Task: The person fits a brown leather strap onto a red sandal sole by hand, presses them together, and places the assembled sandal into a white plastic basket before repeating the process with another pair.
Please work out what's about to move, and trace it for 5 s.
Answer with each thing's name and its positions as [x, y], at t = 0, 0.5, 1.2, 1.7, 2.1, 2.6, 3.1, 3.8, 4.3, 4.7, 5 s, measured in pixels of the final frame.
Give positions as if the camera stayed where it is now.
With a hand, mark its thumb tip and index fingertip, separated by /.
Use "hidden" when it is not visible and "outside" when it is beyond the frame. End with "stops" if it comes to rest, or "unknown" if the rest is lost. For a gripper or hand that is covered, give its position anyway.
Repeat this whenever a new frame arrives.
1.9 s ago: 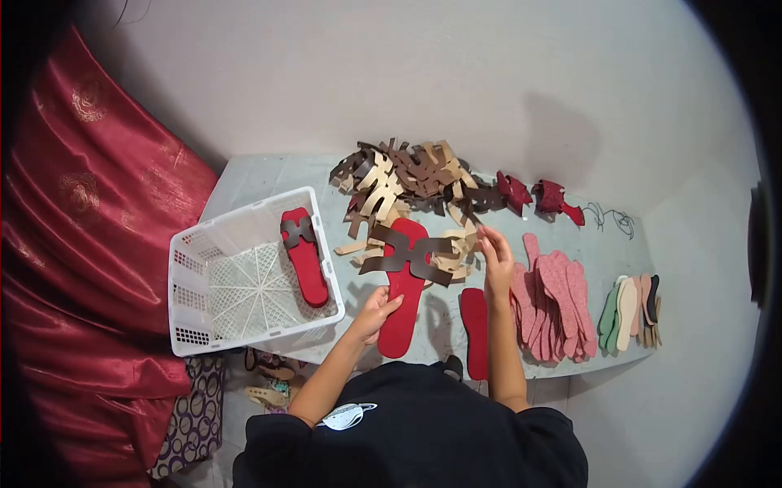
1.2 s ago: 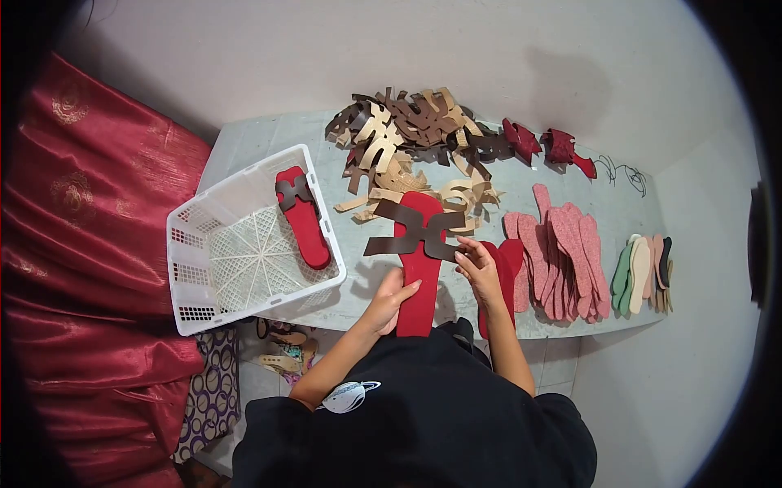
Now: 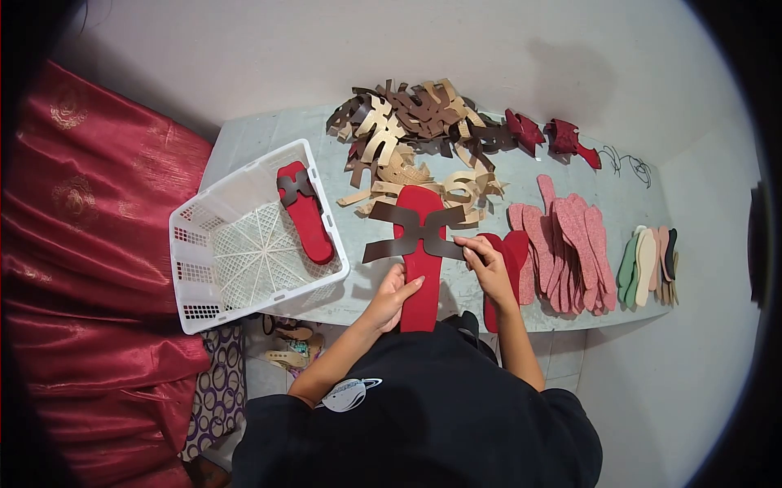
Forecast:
red sandal sole: [420, 261] [421, 262] [416, 261] [417, 262] [418, 265] [418, 267] [416, 265] [396, 280] stops
dark brown H-shaped leather strap: [420, 232] [420, 233] [413, 231] [414, 231] [417, 236] [415, 232] [413, 231] [412, 260] [414, 275] stops
left hand: [421, 279]/[421, 265] [420, 280]/[421, 265] [393, 256]/[410, 257] [394, 253]/[415, 253] [401, 247]/[417, 243] [414, 240]/[424, 239] [409, 233]/[411, 224] [414, 279]/[420, 260] [412, 282]/[426, 266] stops
right hand: [464, 253]/[456, 240] [461, 252]/[456, 239] [459, 253]/[454, 242] [460, 252]/[455, 240] [461, 254]/[456, 242] [458, 256]/[454, 244] [458, 257]/[452, 245] [458, 279]/[456, 264] [453, 300]/[443, 285] [447, 292]/[441, 286] [442, 282]/[439, 276]

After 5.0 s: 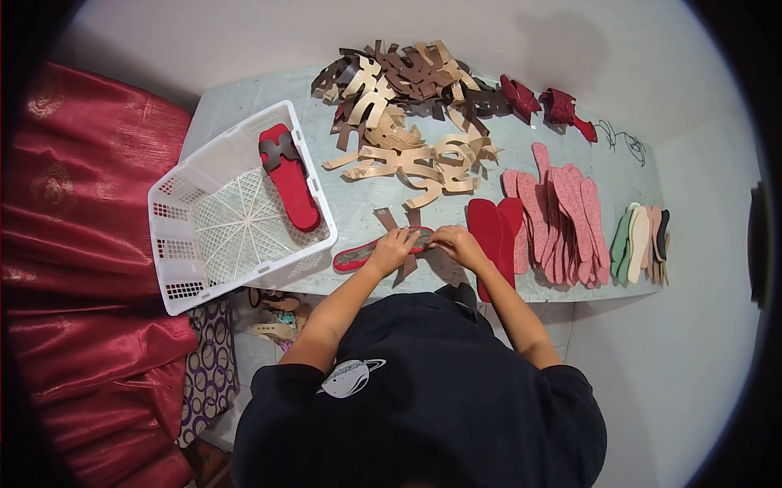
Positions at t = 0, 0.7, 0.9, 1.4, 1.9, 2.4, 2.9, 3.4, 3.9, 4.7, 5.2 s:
left hand: [406, 247]/[417, 231] [404, 247]/[415, 232] [403, 247]/[416, 232] [407, 246]/[417, 236] [408, 248]/[417, 238] [404, 267]/[417, 240] [409, 252]/[417, 216] [415, 220]/[409, 212] [412, 212]/[408, 211] [417, 243]/[418, 240] [417, 261]/[419, 242]
right hand: [435, 249]/[432, 243] [423, 242]/[424, 237] [424, 243]/[433, 225] [424, 245]/[440, 231] [422, 245]/[435, 225] [423, 253]/[432, 229] [423, 253]/[433, 230] [422, 250]/[426, 228] stops

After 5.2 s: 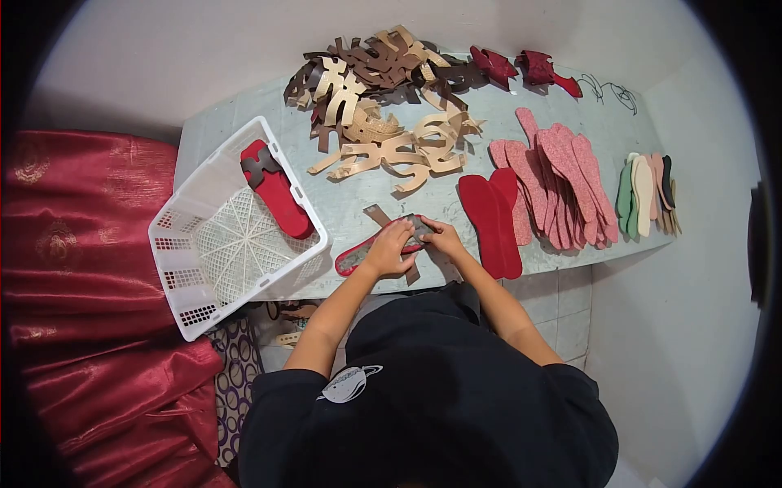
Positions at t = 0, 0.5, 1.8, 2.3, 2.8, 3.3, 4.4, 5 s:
left hand: [414, 250]/[413, 230] [415, 251]/[414, 229] [414, 253]/[412, 232] [390, 270]/[396, 241] [400, 266]/[394, 232] [404, 253]/[399, 245] [405, 238]/[391, 211] [403, 237]/[370, 208]

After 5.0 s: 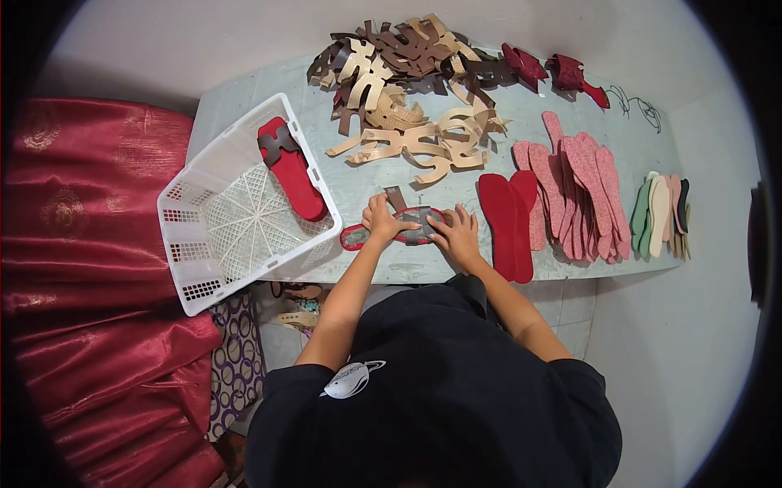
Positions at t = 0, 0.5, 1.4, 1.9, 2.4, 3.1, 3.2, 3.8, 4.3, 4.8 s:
left hand: [418, 230]/[386, 196] [418, 229]/[396, 203] [419, 228]/[405, 207] [416, 227]/[405, 210] [413, 228]/[406, 214] [421, 249]/[407, 215] [420, 249]/[407, 214] [421, 247]/[412, 213] [421, 245]/[433, 227] [421, 244]/[431, 226]

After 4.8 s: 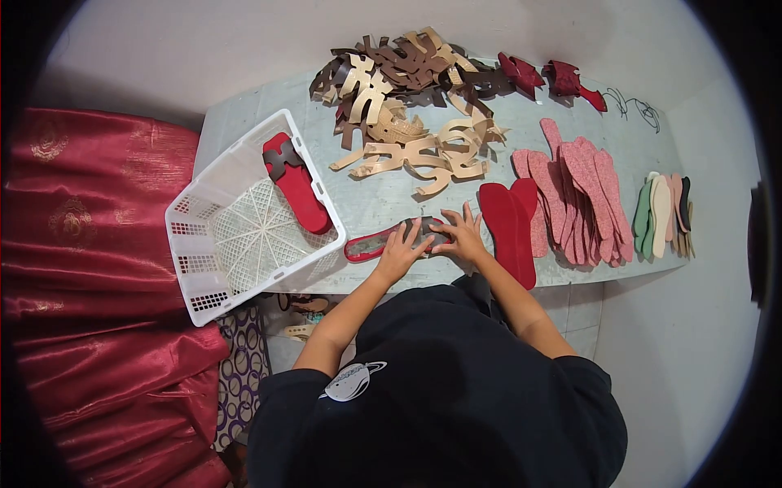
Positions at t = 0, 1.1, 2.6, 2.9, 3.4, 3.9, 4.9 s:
red sandal sole: [396, 240] [410, 230] [276, 187] [288, 179] [298, 178] [300, 180] [294, 183]
dark brown H-shaped leather strap: [423, 234] [419, 204] [250, 158] [267, 153] [280, 150] stops
left hand: [424, 255]/[433, 236] [419, 205]/[417, 192] [249, 159]/[244, 157] [265, 152]/[259, 153] [281, 151]/[273, 152] [282, 154]/[267, 154] [317, 145]/[281, 134]
right hand: [434, 255]/[433, 229] [434, 208]/[429, 185] [312, 182]/[303, 150] [319, 211]/[310, 188] [319, 227]/[307, 205] [307, 243]/[302, 219] [409, 177]/[410, 154]

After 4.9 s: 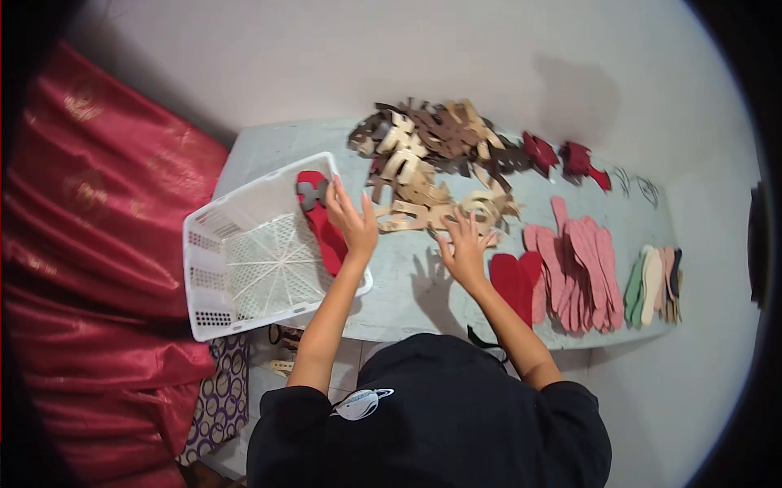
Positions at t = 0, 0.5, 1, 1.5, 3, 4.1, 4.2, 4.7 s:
red sandal sole: [512, 290] [513, 295] [513, 298] [507, 283] [424, 212] stops
dark brown H-shaped leather strap: hidden hidden hidden hidden hidden [495, 155] [494, 153] [463, 135]
left hand: [366, 197]/[335, 178] [491, 296]/[480, 275] [490, 297]/[476, 288] [473, 285]/[464, 279] [418, 205]/[424, 212] stops
right hand: [440, 240]/[443, 219] [509, 305]/[524, 289] [496, 320]/[520, 289] [494, 300]/[518, 269] [479, 175]/[478, 155] [486, 165]/[478, 152] [483, 161]/[477, 151] [481, 131]/[482, 126]

